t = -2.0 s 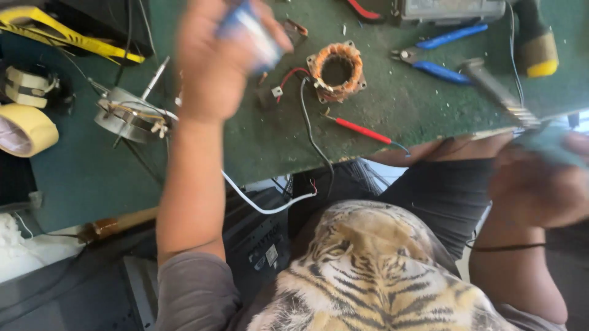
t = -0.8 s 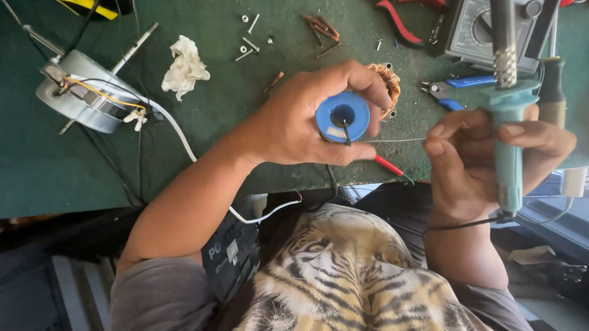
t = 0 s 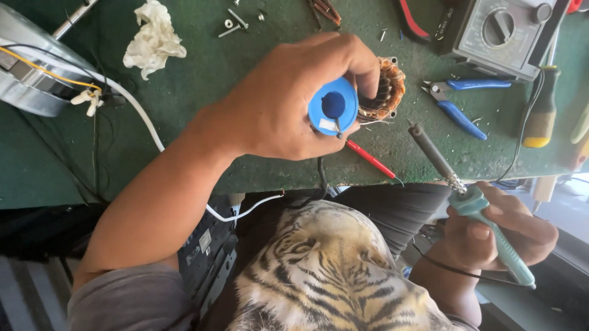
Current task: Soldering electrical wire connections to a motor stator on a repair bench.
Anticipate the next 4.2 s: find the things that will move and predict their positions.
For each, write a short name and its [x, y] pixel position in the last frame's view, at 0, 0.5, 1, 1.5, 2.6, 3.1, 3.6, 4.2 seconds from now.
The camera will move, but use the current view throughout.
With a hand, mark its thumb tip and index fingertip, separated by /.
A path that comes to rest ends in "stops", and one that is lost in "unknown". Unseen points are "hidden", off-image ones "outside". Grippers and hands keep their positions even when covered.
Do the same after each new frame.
blue spool of solder wire: [333, 107] [334, 113] [333, 113] [334, 113] [338, 115] [339, 117] stops
teal-handled soldering iron: [470, 203] [454, 203] [452, 202] [452, 202] [456, 201] [454, 201] stops
left hand: [351, 128]/[365, 93] [339, 132]/[356, 100] [336, 133]/[354, 101] [341, 132]/[358, 102] [342, 133]/[360, 105] [346, 133]/[362, 106] [347, 132]/[365, 104] [344, 134]/[368, 112]
right hand: [485, 230]/[500, 214] [466, 227]/[483, 218] [463, 225]/[480, 215] [465, 223]/[479, 215] [477, 226]/[466, 214] [457, 228]/[472, 211] [463, 219]/[474, 208] [461, 223]/[472, 209]

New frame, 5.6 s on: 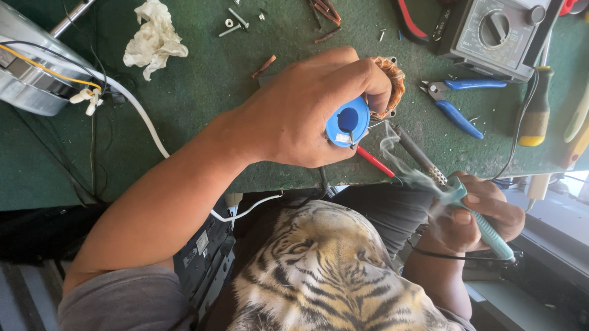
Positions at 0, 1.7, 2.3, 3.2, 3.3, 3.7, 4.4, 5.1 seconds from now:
blue spool of solder wire: [347, 121] [351, 121] [350, 122] [277, 6] outside [296, 22] stops
teal-handled soldering iron: [452, 191] [453, 191] [454, 191] [481, 190] [493, 191] [487, 200] [468, 199] [447, 182]
copper-wound motor stator: [384, 88] [384, 86] [384, 86] [369, 89] [369, 89] [369, 89] [377, 90] [376, 89]
right hand: [464, 208]/[472, 203] [462, 210]/[459, 216] [446, 234]/[462, 199] [496, 206]/[502, 198] [521, 184]/[515, 198] [506, 219]/[500, 206] [484, 219]/[482, 207] [464, 197]/[464, 187]

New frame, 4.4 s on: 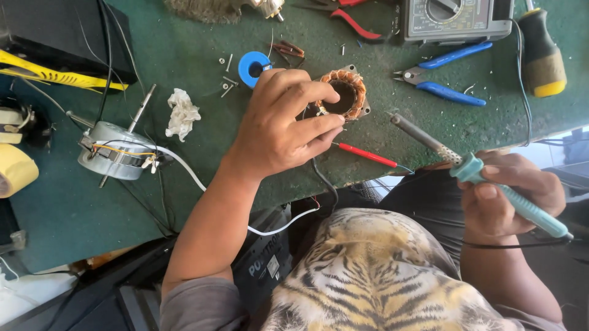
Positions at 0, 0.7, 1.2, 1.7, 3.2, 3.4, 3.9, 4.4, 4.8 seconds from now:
teal-handled soldering iron: [468, 168] [447, 157] [443, 156] [446, 157] [434, 168] [435, 170] [431, 167] [445, 168] [456, 163]
right hand: [487, 184]/[489, 173] [466, 167]/[469, 157] [463, 166]/[465, 157] [465, 167]/[469, 156] [453, 185]/[453, 172] [456, 185]/[452, 173] [452, 181]/[451, 171] [463, 186]/[466, 173] [477, 182]/[479, 167]

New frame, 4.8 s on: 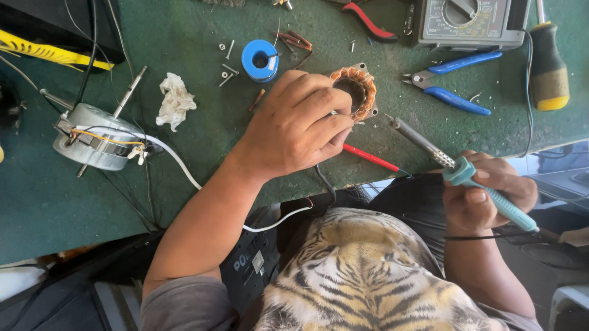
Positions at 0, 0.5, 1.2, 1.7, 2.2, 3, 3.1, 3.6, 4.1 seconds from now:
teal-handled soldering iron: [460, 171] [520, 146] [511, 134] [515, 134] [511, 134] [527, 125] [522, 128] [489, 145] [467, 155]
copper-wound motor stator: [352, 94] [354, 89] [352, 88] [351, 91] [351, 91] [356, 95] [354, 95] [345, 96] [344, 102]
left hand: [348, 111]/[340, 122] [350, 112]/[343, 116] [354, 107]/[346, 115] [348, 108]/[344, 91] [345, 111]/[348, 96] [343, 114]/[369, 113] [341, 111]/[369, 114] [342, 115]/[360, 116] [338, 117]/[350, 114]
right hand: [481, 192]/[483, 177] [551, 177]/[537, 164] [532, 162]/[535, 147] [539, 159]/[539, 145] [534, 160]/[538, 142] [551, 158]/[549, 125] [550, 163]/[544, 125] [515, 169]/[525, 143] [487, 176]/[495, 158]

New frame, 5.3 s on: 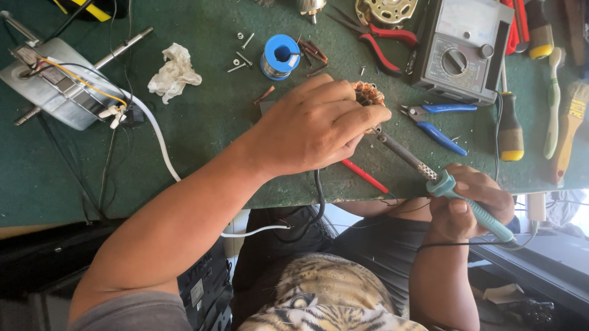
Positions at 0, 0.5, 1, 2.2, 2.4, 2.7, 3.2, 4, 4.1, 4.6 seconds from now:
teal-handled soldering iron: [442, 185] [445, 185] [448, 184] [461, 177] [461, 176] [459, 175] [456, 173] [473, 149] [468, 138] [432, 96]
copper-wound motor stator: [366, 102] [366, 102] [366, 102] [382, 112] [379, 112] [372, 109] [374, 110] [376, 110] [376, 109] [374, 105]
left hand: [358, 112]/[380, 116] [354, 109]/[379, 117] [357, 114]/[379, 117] [379, 119]/[376, 116] [386, 128]/[355, 124] [374, 123]/[364, 129] [373, 117]/[363, 126] [371, 121]/[362, 127] [373, 121]/[362, 126] [371, 123]/[362, 121]
right hand: [460, 202]/[459, 189] [462, 203]/[464, 191] [467, 202]/[471, 191] [481, 194]/[478, 181] [482, 195]/[479, 183] [480, 190]/[477, 179] [476, 188]/[472, 179] [462, 175]/[462, 163] [437, 157]/[449, 155] [386, 127]/[419, 128]

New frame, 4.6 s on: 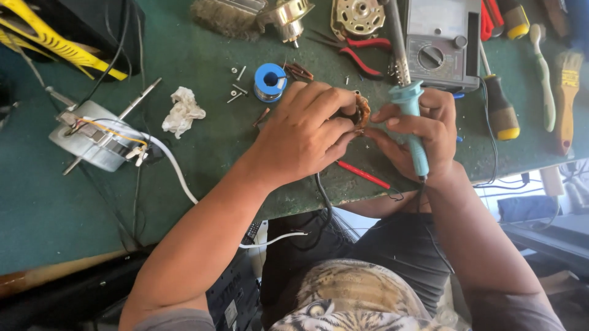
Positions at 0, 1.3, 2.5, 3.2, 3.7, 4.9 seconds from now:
blue spool of solder wire: [270, 82] [270, 82] [270, 82] [270, 82] hidden [323, 125]
teal-handled soldering iron: [406, 95] [393, 106] [389, 107] [398, 106] [421, 100] [425, 107]
left hand: [354, 127]/[345, 127] [351, 130]/[345, 129] [351, 131]/[345, 130] [351, 129]/[347, 129] [324, 94]/[323, 88] [349, 154]/[348, 116]
right hand: [371, 129]/[399, 125] [371, 136]/[391, 133] [367, 136]/[385, 134] [374, 138]/[395, 134] [397, 130]/[414, 129] [383, 153]/[420, 134]

